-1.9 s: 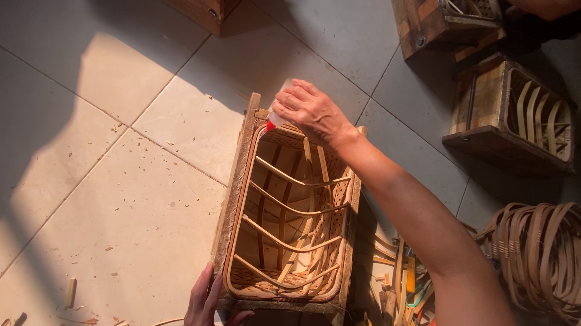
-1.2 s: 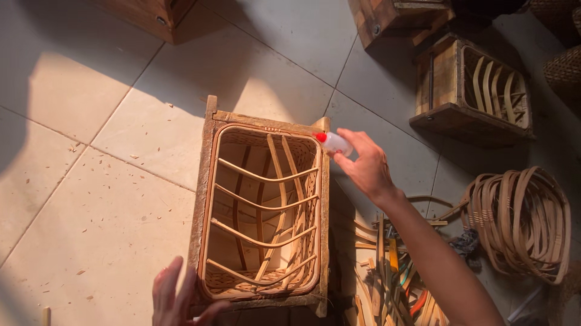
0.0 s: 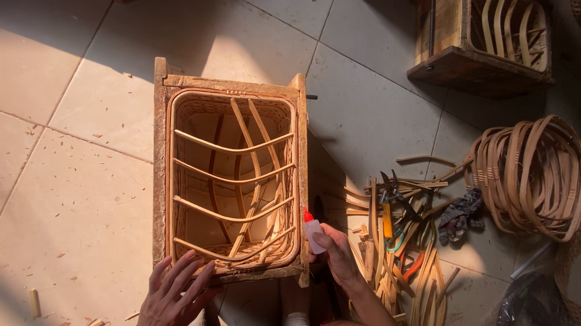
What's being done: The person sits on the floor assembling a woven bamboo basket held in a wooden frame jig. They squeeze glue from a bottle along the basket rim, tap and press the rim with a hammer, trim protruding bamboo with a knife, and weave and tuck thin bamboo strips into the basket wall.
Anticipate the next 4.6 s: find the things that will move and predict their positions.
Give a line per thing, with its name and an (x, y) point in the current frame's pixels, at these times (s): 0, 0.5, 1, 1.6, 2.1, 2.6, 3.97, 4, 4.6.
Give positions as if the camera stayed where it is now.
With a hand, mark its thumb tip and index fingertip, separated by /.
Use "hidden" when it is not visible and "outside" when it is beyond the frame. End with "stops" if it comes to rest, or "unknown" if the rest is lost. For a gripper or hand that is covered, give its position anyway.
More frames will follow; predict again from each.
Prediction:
small glue bottle with red cap: (314, 233) (305, 186) (303, 167) (315, 174) (236, 97) (197, 88) (288, 120) (286, 121) (250, 102)
wooden jig with woven basket: (232, 178) (229, 178) (228, 177) (227, 178) (212, 180) (202, 180) (216, 189) stops
left hand: (214, 295)/(209, 264) (213, 293)/(206, 261) (208, 289)/(205, 260) (207, 292)/(182, 259) (185, 275)/(164, 252) (180, 273)/(162, 252) (160, 259)/(130, 233) stops
right hand: (319, 234)/(309, 241) (310, 187)/(303, 194) (310, 165)/(300, 175) (314, 179)/(307, 175) (243, 109)/(238, 84) (206, 99)/(196, 76) (284, 132)/(288, 109) (285, 133)/(289, 110) (260, 112)/(254, 95)

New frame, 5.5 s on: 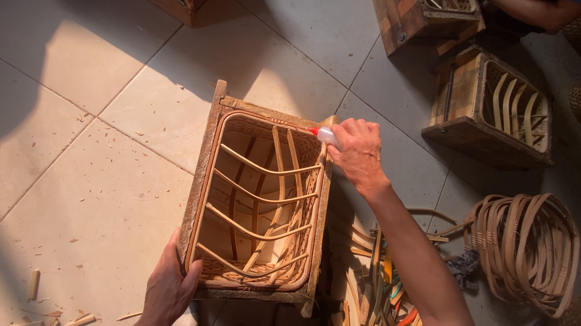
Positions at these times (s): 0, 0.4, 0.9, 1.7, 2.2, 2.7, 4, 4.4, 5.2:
small glue bottle with red cap: (326, 135) (373, 195) (265, 293) (236, 285) (209, 272) (185, 259) (367, 169) (339, 189) (268, 139)
wooden jig with woven basket: (258, 199) (255, 193) (230, 190) (220, 187) (218, 182) (217, 181) (202, 180) (139, 155) (140, 154)
left hand: (197, 260)/(176, 228) (180, 244)/(168, 206) (124, 243)/(115, 231) (176, 263)/(163, 275) (170, 260)/(160, 272) (168, 261)/(161, 270) (138, 247)/(156, 244) outside (196, 232)/(201, 244)
right hand: (329, 144)/(333, 129) (365, 205)/(371, 193) (262, 308)/(266, 292) (227, 298)/(244, 286) (202, 285)/(225, 274) (177, 271)/(201, 259) (359, 175)/(366, 167) (333, 200)/(342, 179) (277, 142)/(263, 129)

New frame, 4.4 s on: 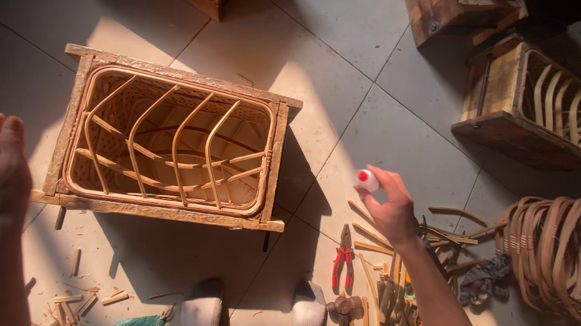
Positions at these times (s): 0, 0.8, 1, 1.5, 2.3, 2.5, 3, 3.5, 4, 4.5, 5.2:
small glue bottle with red cap: (367, 179) (295, 127) (328, 125) (371, 178) (362, 180) (362, 180) (362, 180) (362, 180) (437, 205) (440, 218) (440, 218)
wooden jig with woven basket: (171, 140) (170, 140) (170, 140) (189, 144) (185, 142) (142, 112) (156, 84) stops
left hand: (20, 122)/(31, 127) (222, 216)/(226, 229) (221, 217)/(226, 228) (68, 189)/(39, 180) (196, 225)/(133, 210) (145, 190)/(81, 169) (166, 179)/(137, 158) (307, 167)/(299, 148) (341, 152)/(328, 145) (351, 131)/(347, 113) (349, 130)/(345, 111)
right hand: (359, 190)/(370, 169) (304, 129)/(291, 116) (319, 135)/(329, 119) (359, 173)/(370, 168) (275, 227)/(259, 197) (232, 202)/(220, 173) (196, 202)/(191, 164) (370, 201)/(390, 178) (432, 200)/(440, 198) (449, 224)/(478, 222) (497, 91)/(516, 101)

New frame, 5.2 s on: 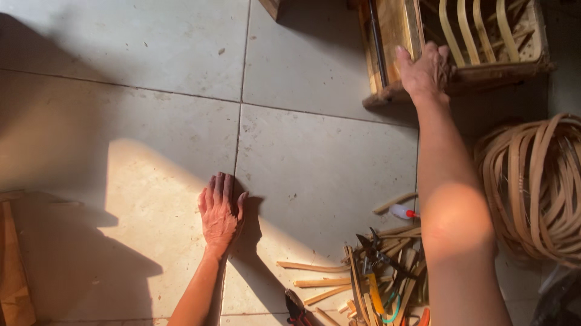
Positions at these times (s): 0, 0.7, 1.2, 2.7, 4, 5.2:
wooden jig with pale woven basket: (454, 45) (365, 173) (224, 318) outside outside outside
small hammer: outside outside hidden outside outside (200, 252)
left hand: (244, 194)/(227, 175) (230, 220)/(197, 190) outside outside outside outside
right hand: (399, 53)/(429, 50) (302, 232)/(322, 233) outside outside outside (205, 274)/(220, 266)

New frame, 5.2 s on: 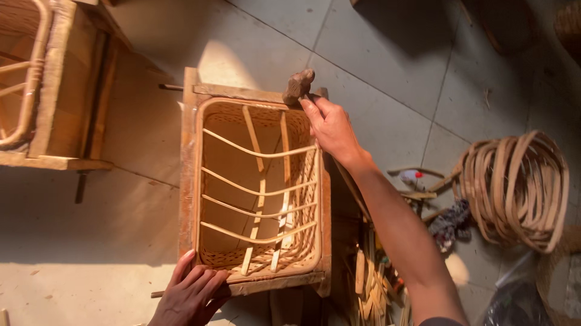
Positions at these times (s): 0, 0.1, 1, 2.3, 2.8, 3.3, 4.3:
wooden jig with pale woven basket: (259, 188) (256, 189) (257, 185) (263, 189) (252, 190) (246, 190) (260, 187)
small hammer: (300, 91) (316, 92) (342, 221) (306, 298) hidden hidden hidden
left hand: (226, 297)/(225, 272) (225, 294)/(224, 269) (227, 297)/(228, 269) (193, 248)/(186, 224) (223, 306)/(229, 270) (207, 307)/(218, 272) (204, 126)/(198, 119)
right hand: (303, 104)/(303, 113) (322, 103)/(320, 114) (350, 243)/(345, 226) (314, 314)/(318, 288) (326, 323)/(338, 312) (338, 302)/(337, 294) (353, 242)/(353, 249)

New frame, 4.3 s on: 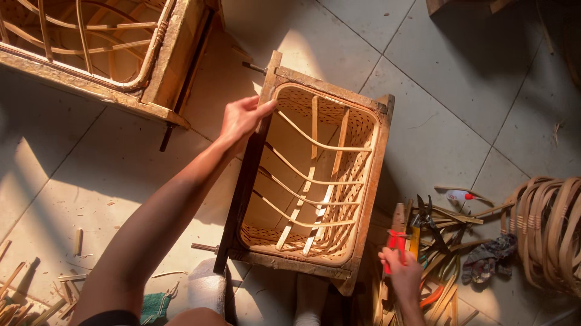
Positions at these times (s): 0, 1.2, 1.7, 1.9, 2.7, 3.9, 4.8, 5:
wooden jig with pale woven basket: (309, 174) (302, 180) (300, 180) (300, 178) (302, 183) (305, 191) stops
red-handled pliers: (396, 240) (361, 145) (347, 145) (339, 137) (379, 167) stops
left hand: (273, 104)/(266, 97) (295, 95)/(297, 83) (294, 99)/(304, 77) (296, 98)/(302, 82) (310, 107)/(347, 100) (327, 119)/(349, 107) (274, 136)/(298, 113) (245, 274)/(269, 260)
right hand: (386, 249)/(385, 256) (360, 159)/(354, 164) (355, 164)/(338, 159) (343, 153)/(329, 152) (368, 161)/(373, 155) (326, 125)/(328, 124) (308, 143)/(325, 125) (380, 242)/(381, 233)

